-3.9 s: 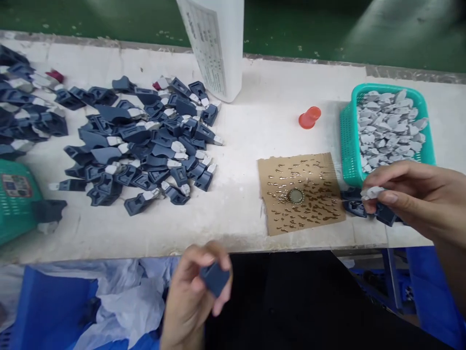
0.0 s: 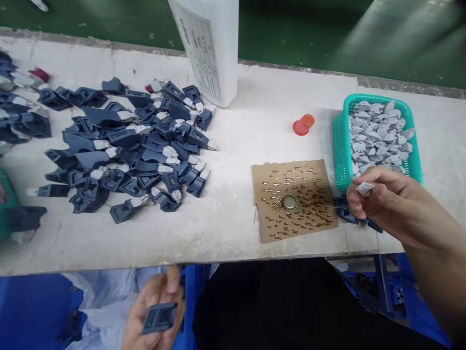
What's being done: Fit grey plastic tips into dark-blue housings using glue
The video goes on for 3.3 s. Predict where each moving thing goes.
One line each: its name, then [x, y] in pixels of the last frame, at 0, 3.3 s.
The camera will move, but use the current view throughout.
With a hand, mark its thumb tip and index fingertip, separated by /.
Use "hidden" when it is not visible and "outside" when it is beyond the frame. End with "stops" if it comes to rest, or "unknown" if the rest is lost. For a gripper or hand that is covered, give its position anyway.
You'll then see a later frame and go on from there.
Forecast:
dark-blue plastic housing: [159, 317] [246, 20]
grey plastic tip: [365, 188] [252, 33]
left hand: [170, 323]/[168, 302] [189, 297]/[192, 294]
right hand: [366, 188]/[354, 187] [369, 176]/[359, 174]

